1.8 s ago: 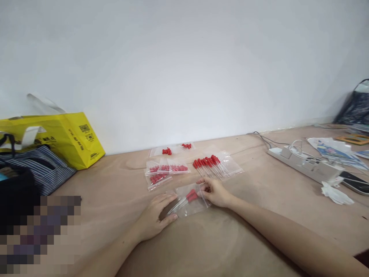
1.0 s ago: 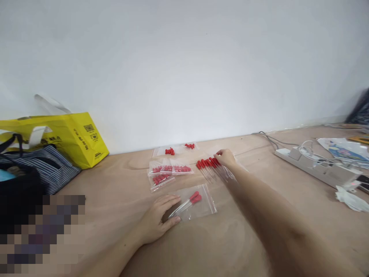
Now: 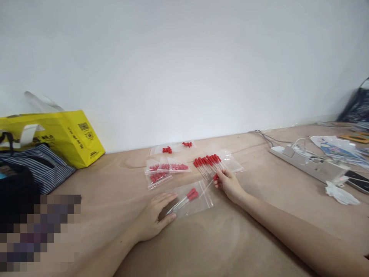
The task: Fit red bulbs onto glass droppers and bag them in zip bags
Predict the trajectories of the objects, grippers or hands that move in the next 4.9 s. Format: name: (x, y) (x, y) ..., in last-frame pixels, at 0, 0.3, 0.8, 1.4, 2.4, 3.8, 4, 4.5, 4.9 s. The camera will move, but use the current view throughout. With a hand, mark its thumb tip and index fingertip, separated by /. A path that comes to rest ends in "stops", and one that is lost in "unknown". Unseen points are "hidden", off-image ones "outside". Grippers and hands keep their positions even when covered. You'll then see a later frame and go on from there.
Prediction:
red-bulb glass dropper: (210, 185) (193, 201) (187, 203) (186, 202) (186, 202) hidden hidden hidden hidden
red-bulb glass dropper: (219, 163) (219, 163) (219, 163) (220, 164) (218, 181) (189, 204) stops
red-bulb glass dropper: hidden hidden hidden hidden (220, 163) (220, 163) (220, 164) (221, 158) (218, 181)
right hand: (215, 169)/(217, 175) (205, 192)/(205, 186) (198, 199)/(198, 184) (210, 156)/(211, 155) (224, 164)/(224, 172) (215, 156)/(217, 156) (212, 158)/(215, 158) (220, 150)/(220, 150) (220, 169)/(223, 169)

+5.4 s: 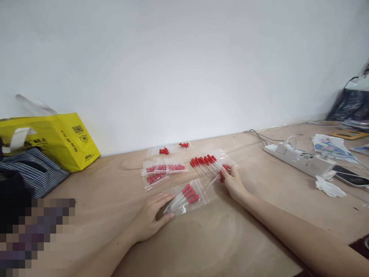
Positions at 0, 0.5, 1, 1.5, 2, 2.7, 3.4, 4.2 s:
clear zip bag: (186, 198) (185, 197) (185, 199) (184, 204) (191, 195) (188, 190) (187, 188) (188, 185)
red-bulb glass dropper: (216, 178) (196, 198) (188, 205) hidden hidden hidden hidden hidden
left hand: (172, 214)/(177, 196) (172, 214)/(176, 196) (172, 214)/(176, 196) (171, 212)/(176, 197) (175, 192)/(179, 185) (183, 207)/(181, 207) (182, 209)/(182, 205) (178, 199)/(182, 200)
right hand: (220, 166)/(224, 167) (206, 190)/(207, 189) (201, 205)/(201, 199) (194, 214)/(202, 207) (213, 212)/(205, 194) (194, 204)/(190, 196) (207, 196)/(198, 192) (201, 189)/(202, 192)

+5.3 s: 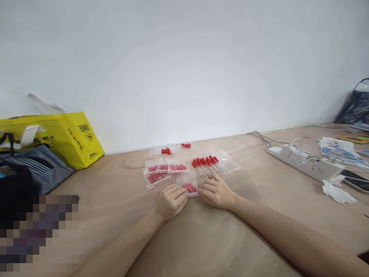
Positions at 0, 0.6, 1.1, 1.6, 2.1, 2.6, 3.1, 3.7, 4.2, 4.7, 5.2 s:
clear zip bag: (186, 184) (186, 185) (185, 186) (187, 185) (186, 185) (184, 186) (180, 189) (163, 208) (134, 184) stops
left hand: (188, 195)/(190, 196) (190, 198)/(190, 199) (181, 198)/(184, 198) (174, 195)/(178, 195) (178, 196)/(181, 197) (183, 197)/(186, 197) (176, 204)/(177, 204) (159, 211)/(157, 201) (129, 183)/(129, 175) (128, 182)/(127, 179) (131, 181)/(130, 179)
right hand: (200, 192)/(199, 194) (197, 195)/(200, 198) (200, 194)/(200, 197) (200, 191)/(200, 194) (198, 191)/(197, 193) (191, 193)/(190, 196) (196, 193)/(196, 199) (191, 214)/(192, 210) (225, 152)/(228, 152) (222, 150)/(225, 151) (226, 150)/(227, 153)

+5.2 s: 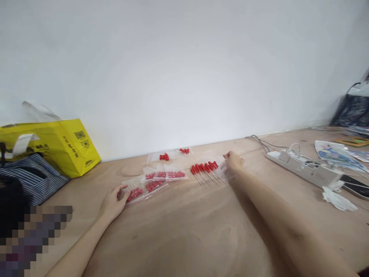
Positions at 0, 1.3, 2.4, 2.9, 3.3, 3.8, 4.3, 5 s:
clear zip bag: (228, 169) (190, 222) (180, 219) (181, 215) (186, 211) (184, 211) (184, 210) (184, 214)
red-bulb glass dropper: (219, 170) (221, 171) (208, 191) (202, 197) (198, 209) (193, 211) (185, 213) (180, 221)
left hand: (129, 190)/(128, 187) (184, 236)/(190, 211) (189, 240)/(186, 204) (191, 234)/(187, 200) (192, 229)/(190, 197) (181, 228)/(186, 208) (181, 229)/(185, 207) (174, 234)/(180, 209)
right hand: (225, 155)/(226, 158) (218, 168)/(220, 167) (208, 183)/(213, 178) (206, 186)/(207, 186) (206, 199)/(207, 194) (202, 205)/(205, 201) (197, 203)/(198, 202) (192, 213)/(193, 215)

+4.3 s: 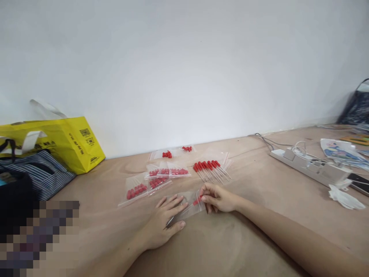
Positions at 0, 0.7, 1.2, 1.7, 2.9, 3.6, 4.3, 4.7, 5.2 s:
red-bulb glass dropper: (189, 208) (184, 215) (182, 211) stops
red-bulb glass dropper: (220, 169) (220, 169) (221, 169) (221, 168) (193, 209) (184, 210) stops
red-bulb glass dropper: hidden hidden hidden hidden (218, 169) (218, 169) (219, 163) (220, 160) (216, 186)
left hand: (184, 224)/(188, 203) (178, 228)/(184, 204) stops
right hand: (200, 199)/(201, 198) (195, 209)/(196, 211) (218, 164)/(217, 164) (216, 159)/(217, 159) (204, 206)/(203, 203) (206, 186)/(206, 187) unknown

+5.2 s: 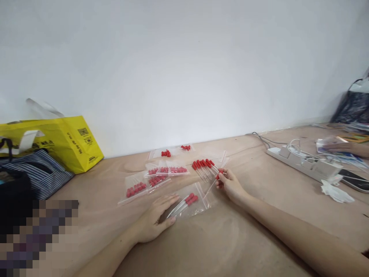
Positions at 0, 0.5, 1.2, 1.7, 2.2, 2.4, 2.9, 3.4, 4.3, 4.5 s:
red-bulb glass dropper: (214, 182) (193, 203) (186, 205) (186, 205) (186, 205) (186, 205) (186, 205) hidden hidden hidden
red-bulb glass dropper: (215, 168) (215, 168) (214, 169) (214, 169) (217, 178) (214, 181) (197, 194) (189, 205) (185, 204) (185, 202)
right hand: (216, 173)/(220, 172) (202, 200)/(202, 200) (205, 175)/(206, 176) (207, 159)/(210, 161) (220, 166)/(221, 166) (218, 168)/(220, 169) (204, 187)/(207, 185) (200, 204)/(199, 199) (193, 203)/(199, 198) (192, 200)/(200, 195)

